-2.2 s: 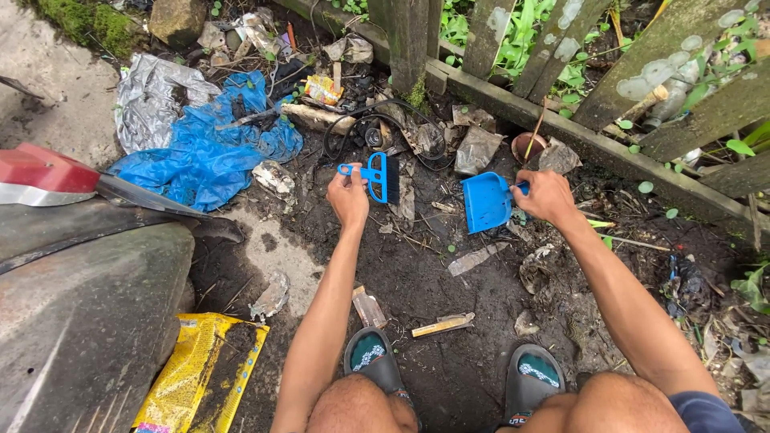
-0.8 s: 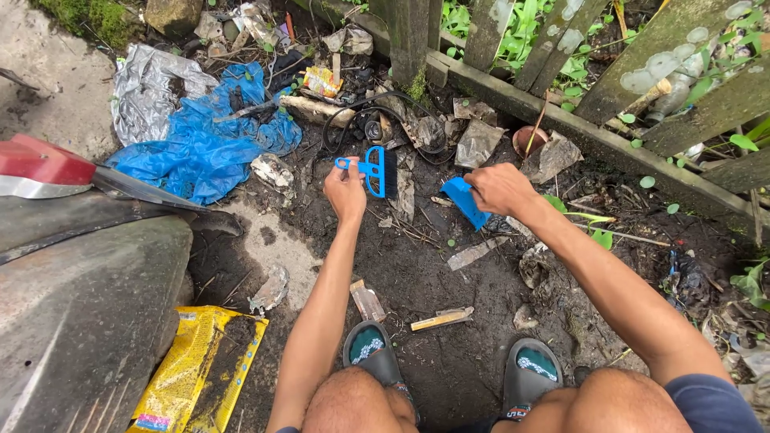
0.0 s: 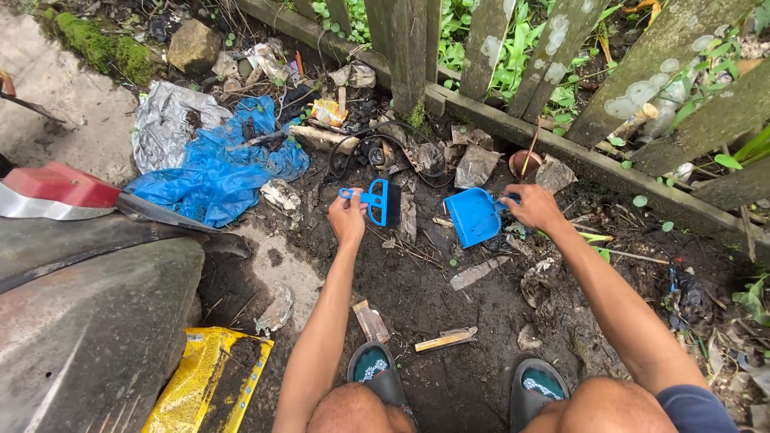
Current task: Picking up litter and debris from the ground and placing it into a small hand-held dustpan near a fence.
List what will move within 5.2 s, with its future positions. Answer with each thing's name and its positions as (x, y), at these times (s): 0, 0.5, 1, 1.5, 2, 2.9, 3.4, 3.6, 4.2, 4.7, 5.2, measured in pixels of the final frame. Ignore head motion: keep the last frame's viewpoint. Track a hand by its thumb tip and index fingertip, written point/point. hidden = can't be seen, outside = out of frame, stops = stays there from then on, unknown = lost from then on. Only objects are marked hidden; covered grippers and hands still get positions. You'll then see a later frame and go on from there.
small blue hand brush: (378, 201) (374, 199) (377, 193) (369, 197) (369, 195) (344, 187) (365, 212) (369, 210) (376, 191) (409, 200) (385, 189)
small blue dustpan: (473, 216) (468, 191) (476, 199) (463, 204) (450, 213) (435, 195) (428, 205) (429, 203) (443, 196) (437, 200) (431, 201)
crumpled muddy grey wrapper: (407, 216) (407, 216) (407, 216) (407, 216) (407, 216) (407, 216) (407, 216) (407, 216) (407, 216) (400, 212) (391, 206)
left hand: (356, 195)/(361, 190) (351, 193)/(355, 189) (353, 188)/(358, 184) (346, 193)/(351, 188) (349, 191)/(353, 185) (336, 171)/(337, 169) (356, 201)/(357, 202) (358, 205)/(360, 205) (366, 190)/(367, 189) (400, 192)/(404, 189) (382, 191)/(384, 186)
right hand: (505, 203)/(505, 204) (502, 176)/(501, 177) (509, 182)/(506, 181) (483, 188)/(491, 184) (473, 196)/(479, 195) (461, 183)/(467, 183) (453, 196)/(459, 196) (455, 194)/(459, 195) (471, 189)/(477, 188) (462, 194)/(467, 195) (457, 199)/(462, 201)

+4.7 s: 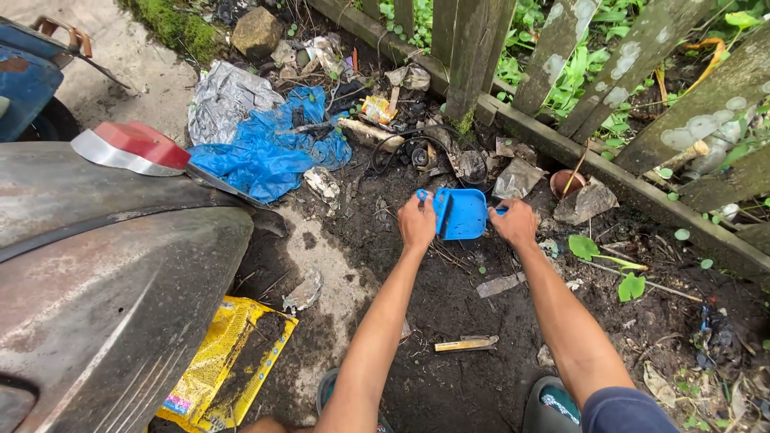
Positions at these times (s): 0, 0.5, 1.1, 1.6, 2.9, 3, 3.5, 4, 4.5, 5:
small blue hand brush: (438, 210) (416, 196) (456, 210) (411, 183) (421, 204) (424, 201) (423, 186) (423, 203) (433, 181) (404, 188)
small blue dustpan: (463, 214) (457, 214) (455, 204) (463, 209) (445, 224) (448, 220) (458, 215) (456, 218) (459, 195) (482, 194)
crumpled muddy grey wrapper: (431, 217) (427, 215) (403, 236) (403, 236) hidden hidden (439, 207) (433, 213) (446, 190) (435, 202)
left hand: (430, 202)/(434, 200) (413, 198)/(415, 194) (446, 198)/(448, 197) (406, 184)/(407, 182) (421, 206)/(421, 201) (425, 201)/(424, 196) (416, 189)/(419, 187) (423, 210)/(421, 205) (430, 184)/(433, 181) (403, 191)/(401, 187)
right hand: (489, 212)/(493, 213) (483, 216)/(487, 218) (478, 207)/(483, 210) (491, 207)/(496, 206) (473, 216)/(475, 216) (476, 214)/(478, 215) (484, 215)/(484, 219) (482, 216)/(486, 217) (486, 195)/(492, 196) (510, 192)/(520, 190)

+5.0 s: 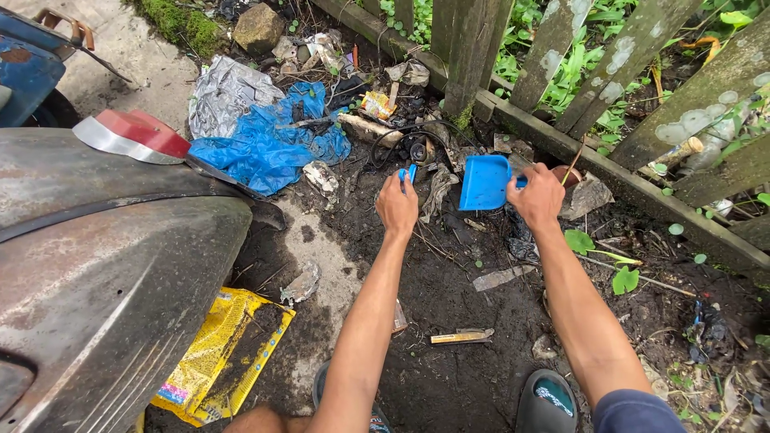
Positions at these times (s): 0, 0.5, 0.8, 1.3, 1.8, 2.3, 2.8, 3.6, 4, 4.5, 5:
small blue hand brush: (408, 176) (423, 185) (426, 184) (446, 199) (448, 201) (445, 155) (508, 90) outside outside outside outside
small blue dustpan: (485, 183) (464, 196) (467, 198) (464, 201) (467, 197) (471, 170) (541, 112) outside outside outside outside
crumpled muddy grey wrapper: (439, 191) (439, 191) (441, 193) (446, 180) (449, 178) (454, 158) (518, 108) (767, 197) outside outside outside
left hand: (407, 179)/(405, 175) (421, 188)/(419, 182) (420, 189)/(420, 184) (444, 201)/(446, 196) (448, 200)/(451, 194) (442, 159)/(443, 154) (500, 84)/(503, 87) outside outside outside outside
right hand: (512, 181)/(522, 180) (489, 194)/(494, 193) (487, 197)/(493, 195) (484, 204)/(485, 207) (486, 200)/(486, 204) (498, 177)/(496, 180) (595, 107)/(591, 112) outside outside outside outside

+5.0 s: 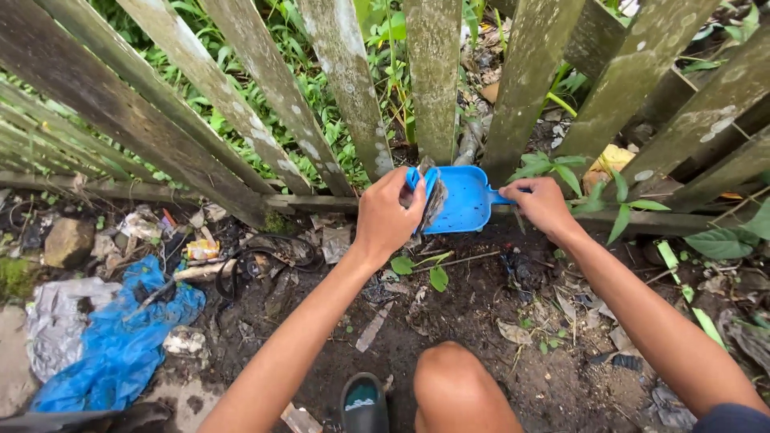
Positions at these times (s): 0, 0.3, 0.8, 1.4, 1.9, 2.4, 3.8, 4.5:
small blue hand brush: (423, 182) (435, 176) (521, 176) (639, 203) (694, 231) (753, 253) (702, 263) (636, 261)
small blue dustpan: (458, 200) (472, 199) (548, 207) (646, 242) (696, 274) (739, 296) outside outside
crumpled muddy grey wrapper: (434, 200) (445, 195) (522, 198) (626, 228) (683, 251) (734, 269) outside hidden
left hand: (418, 184)/(416, 191) (428, 171)/(425, 184) (517, 177)/(512, 176) (633, 204)/(623, 209) (689, 234)/(682, 234) (751, 259)/(742, 254) (692, 256)/(701, 251) (624, 248)/(634, 246)
right hand: (504, 195)/(500, 199) (517, 198)/(514, 204) (604, 215)/(597, 219) (713, 261)/(702, 270) (769, 307)/(752, 312) outside outside outside

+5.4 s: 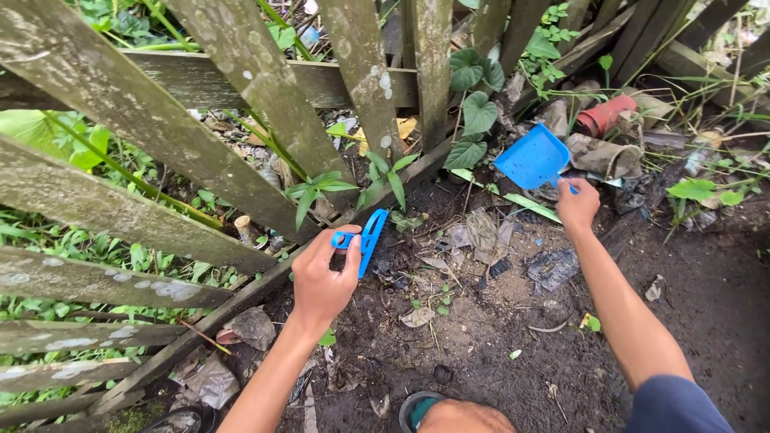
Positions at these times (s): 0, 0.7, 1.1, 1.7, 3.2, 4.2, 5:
small blue hand brush: (367, 239) (325, 241) (298, 263) (185, 370) outside outside outside
small blue dustpan: (533, 158) (454, 209) (415, 239) (329, 296) outside outside outside
left hand: (353, 237)/(359, 229) (316, 237)/(318, 229) (289, 266)/(290, 257) (169, 373)/(172, 366) outside outside outside
right hand: (562, 181)/(560, 182) (483, 212)/(487, 212) (441, 227)/(445, 231) (349, 274)/(349, 274) (121, 424)/(135, 411) outside/(261, 432) outside

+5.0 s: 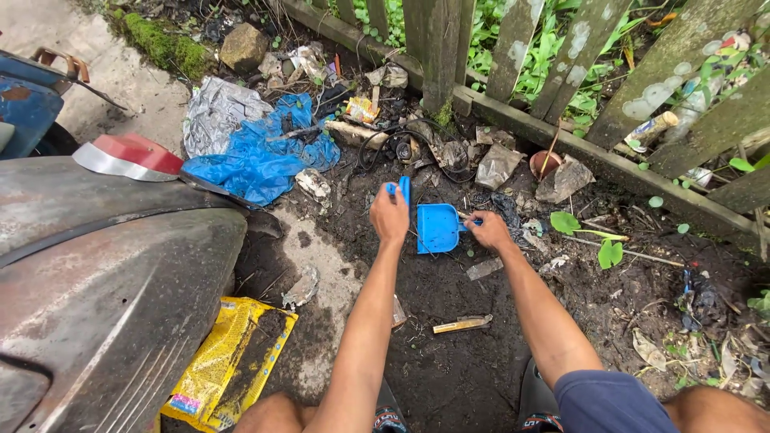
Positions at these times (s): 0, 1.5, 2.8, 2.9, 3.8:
small blue hand brush: (401, 191) (382, 194) (395, 202) stops
small blue dustpan: (438, 227) (447, 222) (469, 214) (475, 229) (454, 218)
left hand: (398, 191)/(399, 191) (382, 201)/(381, 195) (391, 198)/(392, 198) stops
right hand: (463, 226)/(463, 226) (478, 221)/(475, 222) (492, 198)/(494, 199) (496, 202)/(498, 206) (483, 206)/(483, 210)

